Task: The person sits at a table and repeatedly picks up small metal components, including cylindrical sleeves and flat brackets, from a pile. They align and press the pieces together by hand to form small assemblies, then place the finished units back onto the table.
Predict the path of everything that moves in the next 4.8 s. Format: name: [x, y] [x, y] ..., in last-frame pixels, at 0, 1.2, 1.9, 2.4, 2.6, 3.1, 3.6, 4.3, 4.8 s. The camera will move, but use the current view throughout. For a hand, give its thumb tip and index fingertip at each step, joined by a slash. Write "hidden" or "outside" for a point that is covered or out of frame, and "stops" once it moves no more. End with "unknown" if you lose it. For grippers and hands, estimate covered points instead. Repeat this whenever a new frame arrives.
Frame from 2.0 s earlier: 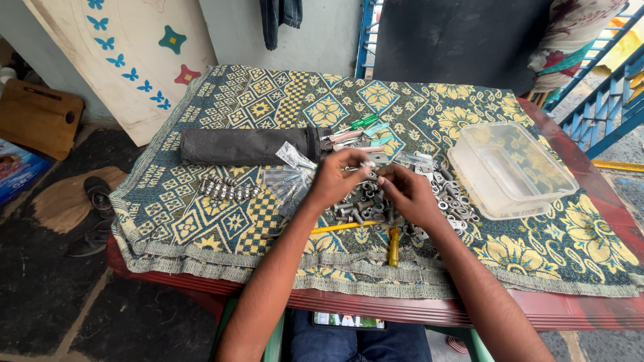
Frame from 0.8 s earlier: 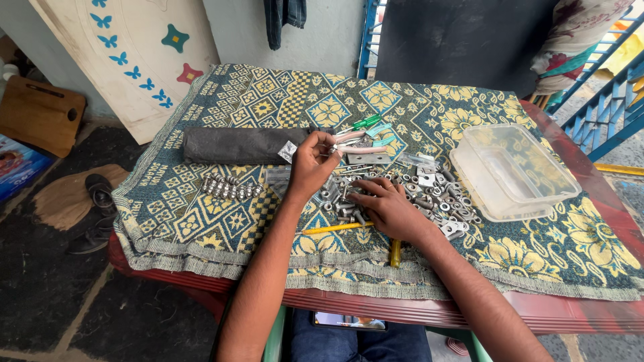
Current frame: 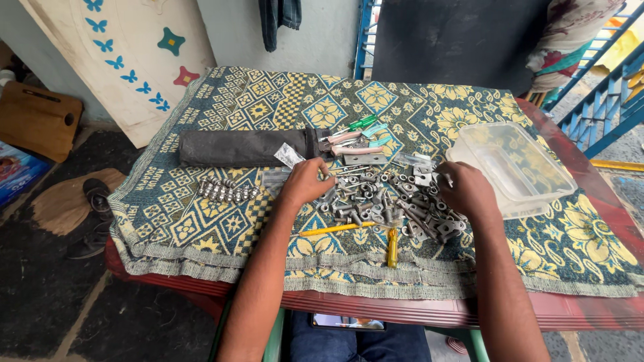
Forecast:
metal bolt with sleeve and nuts: hidden hidden hidden hidden hidden hidden hidden [345, 180] [380, 189]
left hand: [334, 182]/[324, 176] [359, 200]/[356, 192] [351, 192]/[349, 192] [352, 192]/[349, 192] [352, 191]/[349, 192] [353, 192]/[349, 191] [353, 192]/[350, 190] [352, 188]/[351, 182] [383, 196]/[387, 184]
right hand: [440, 182]/[438, 172] [459, 178]/[450, 170] [455, 204]/[450, 196] [461, 215]/[452, 198] [455, 215]/[454, 200] [457, 193]/[452, 187] [455, 202]/[452, 198] [447, 193]/[439, 183] [401, 191]/[395, 181]

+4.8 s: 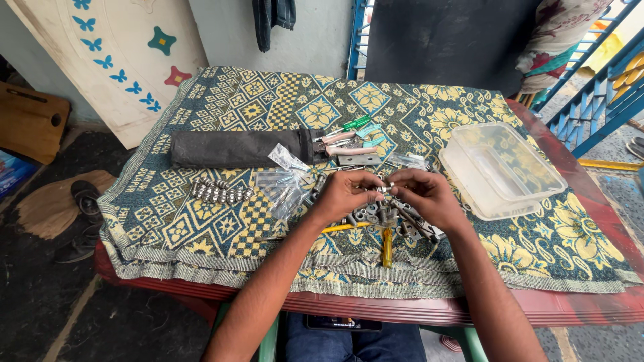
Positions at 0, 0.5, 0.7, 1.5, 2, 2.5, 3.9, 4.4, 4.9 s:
metal bolt with sleeve and nuts: [375, 189] [372, 185] [373, 183] [371, 181] [372, 187] [302, 162] [233, 185] [297, 171] [375, 181]
left hand: [379, 197]/[382, 184] [378, 191]/[382, 179] [376, 189]/[380, 177] [375, 188]/[377, 177] [377, 193]/[377, 182] [310, 167]/[315, 157] [234, 184]/[238, 179] [303, 176]/[305, 164] [373, 190]/[377, 177]
right hand: [397, 192]/[391, 181] [397, 179]/[393, 194] [392, 190]/[396, 173] [389, 184]/[389, 177] [379, 193]/[379, 186] [382, 191]/[379, 187] [393, 181]/[389, 181] [379, 197]/[371, 181] [381, 189]/[382, 175]

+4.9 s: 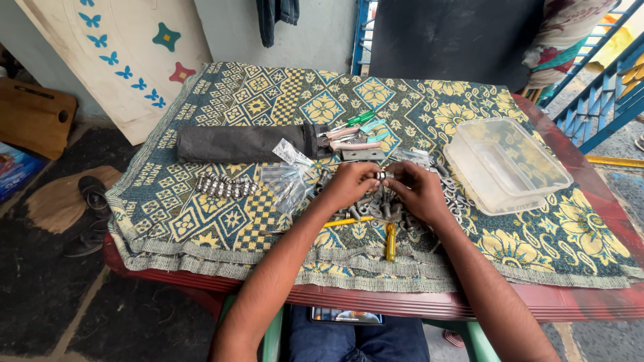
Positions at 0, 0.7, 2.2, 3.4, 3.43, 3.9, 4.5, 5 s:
metal bolt with sleeve and nuts: [380, 175] [379, 175] [381, 179] [381, 184] [381, 184] [367, 177] [333, 196] [360, 192]
left hand: [378, 183]/[382, 171] [374, 181]/[379, 170] [380, 184]/[382, 174] [385, 194]/[382, 180] [385, 194]/[383, 180] [371, 185]/[369, 172] [331, 204]/[334, 192] [360, 200]/[358, 191]
right hand: [387, 183]/[388, 168] [392, 180]/[392, 171] [394, 172]/[394, 183] [389, 174]/[389, 180] [389, 174]/[389, 180] [389, 174]/[399, 188] [359, 205]/[358, 192] [370, 198]/[367, 188]

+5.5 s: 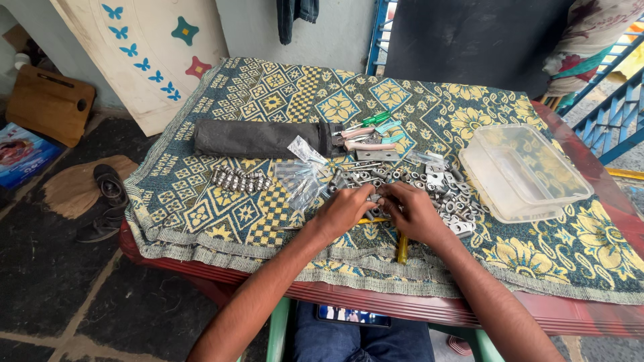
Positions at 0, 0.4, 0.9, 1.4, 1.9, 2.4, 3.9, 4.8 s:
metal bolt with sleeve and nuts: [375, 197] [343, 183] [210, 183] stops
flat grey metal hinge plate: [376, 155] [376, 155] [376, 155] [376, 155] [376, 155] [376, 155] [378, 153] [398, 150]
left hand: [377, 205]/[373, 195] [345, 190]/[346, 180] [215, 190]/[218, 180] [248, 183]/[250, 166] [335, 181]/[342, 159] [308, 159]/[308, 149] [355, 165]/[357, 152] [377, 136]/[379, 136]
right hand: [382, 202]/[380, 191] [382, 193]/[382, 181] [392, 184]/[391, 177] [380, 202]/[379, 195] [374, 217]/[368, 204] [376, 211]/[375, 201] [426, 176]/[446, 154] [417, 161]/[418, 156]

